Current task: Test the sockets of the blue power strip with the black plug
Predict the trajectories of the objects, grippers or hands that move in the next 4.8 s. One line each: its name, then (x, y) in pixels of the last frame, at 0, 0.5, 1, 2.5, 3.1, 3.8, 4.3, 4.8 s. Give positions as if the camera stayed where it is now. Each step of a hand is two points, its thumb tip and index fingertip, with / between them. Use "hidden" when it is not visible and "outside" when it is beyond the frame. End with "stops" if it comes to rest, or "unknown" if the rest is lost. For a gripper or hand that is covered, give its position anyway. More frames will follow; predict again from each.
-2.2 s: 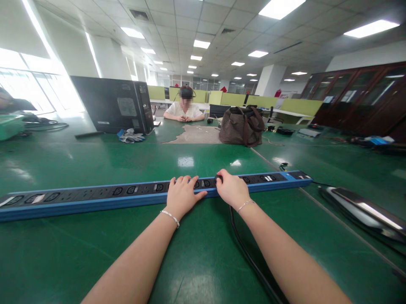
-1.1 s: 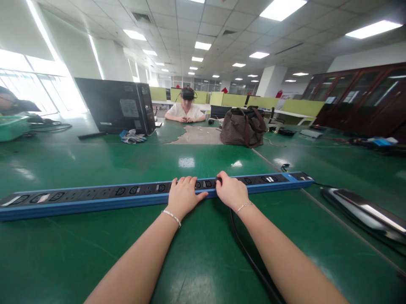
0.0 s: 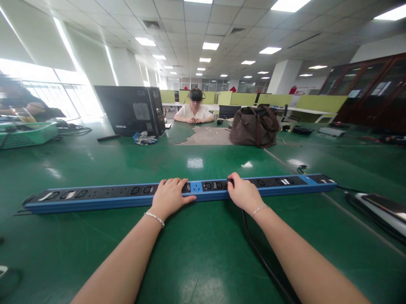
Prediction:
black plug with cable: (231, 182) (233, 179) (238, 175) (201, 183) (201, 183) (200, 183) (201, 180) (208, 172)
right hand: (230, 183)/(230, 180) (234, 179)/(232, 176) (238, 175)/(235, 173) (200, 179)/(199, 178) (196, 183)/(197, 181) (198, 184)/(198, 181) (199, 181)/(198, 177) (205, 172)/(205, 170)

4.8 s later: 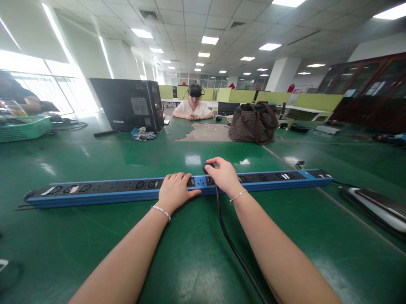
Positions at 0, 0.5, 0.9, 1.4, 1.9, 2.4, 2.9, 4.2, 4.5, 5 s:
black plug with cable: (209, 167) (246, 169) (237, 174) stops
right hand: (206, 167)/(206, 165) (246, 168)/(242, 166) (236, 173)/(234, 172) (234, 173)/(232, 172) (236, 173)/(233, 172) (236, 173)/(233, 173) (233, 176)/(231, 175) stops

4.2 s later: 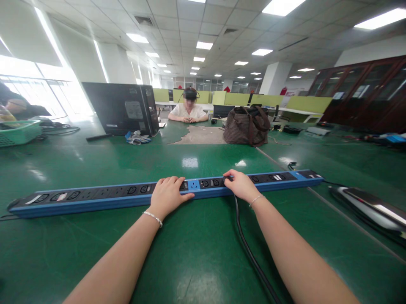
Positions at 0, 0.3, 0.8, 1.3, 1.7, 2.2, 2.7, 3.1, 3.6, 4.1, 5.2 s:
black plug with cable: (228, 178) (228, 178) (228, 178) (265, 162) (270, 166) (267, 174) stops
right hand: (226, 180)/(224, 178) (227, 180)/(224, 178) (226, 180)/(224, 178) (265, 163)/(262, 158) (270, 168)/(267, 165) (268, 173)/(266, 172) (267, 176)/(266, 173) (267, 175)/(266, 173) (266, 175)/(269, 175) (266, 176)/(268, 175) (266, 175)/(273, 178)

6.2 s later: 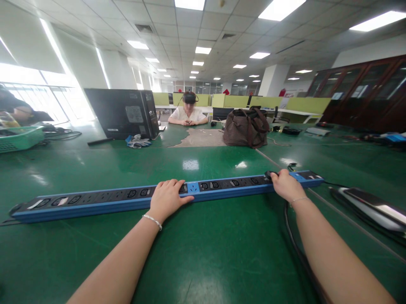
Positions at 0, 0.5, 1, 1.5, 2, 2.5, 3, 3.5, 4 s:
black plug with cable: (270, 175) (295, 169) (296, 172) (293, 173) stops
right hand: (272, 173)/(278, 177) (297, 170)/(300, 172) (299, 172)/(301, 174) (294, 172)/(297, 173) (292, 174)/(296, 175) (291, 175)/(295, 175) (292, 173)/(298, 175) (293, 175)/(299, 177) (294, 174)/(300, 178)

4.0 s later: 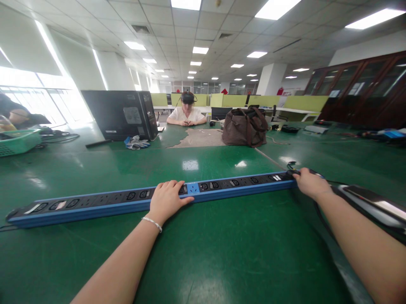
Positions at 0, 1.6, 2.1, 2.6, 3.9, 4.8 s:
black plug with cable: (293, 173) (302, 171) (301, 173) (301, 174) hidden (301, 173)
right hand: (294, 173)/(300, 176) (304, 172)/(308, 173) stops

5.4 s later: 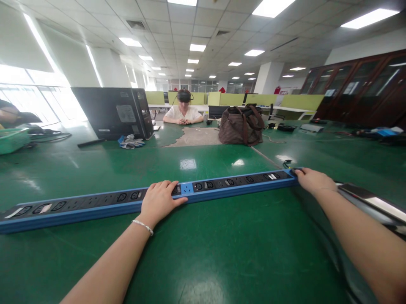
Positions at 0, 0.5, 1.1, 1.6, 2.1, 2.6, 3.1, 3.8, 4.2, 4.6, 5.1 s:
black plug with cable: (296, 171) (295, 171) (295, 172) (295, 172) (302, 170) (275, 167) (262, 174) stops
right hand: (296, 170)/(299, 174) (295, 169)/(299, 176) (295, 169)/(298, 175) (296, 170)/(299, 174) (303, 168)/(307, 172) (274, 166)/(276, 165) (263, 173)/(262, 172) (261, 175)/(259, 174) (261, 175)/(259, 173) (263, 181)/(262, 170) (263, 177)/(260, 172)

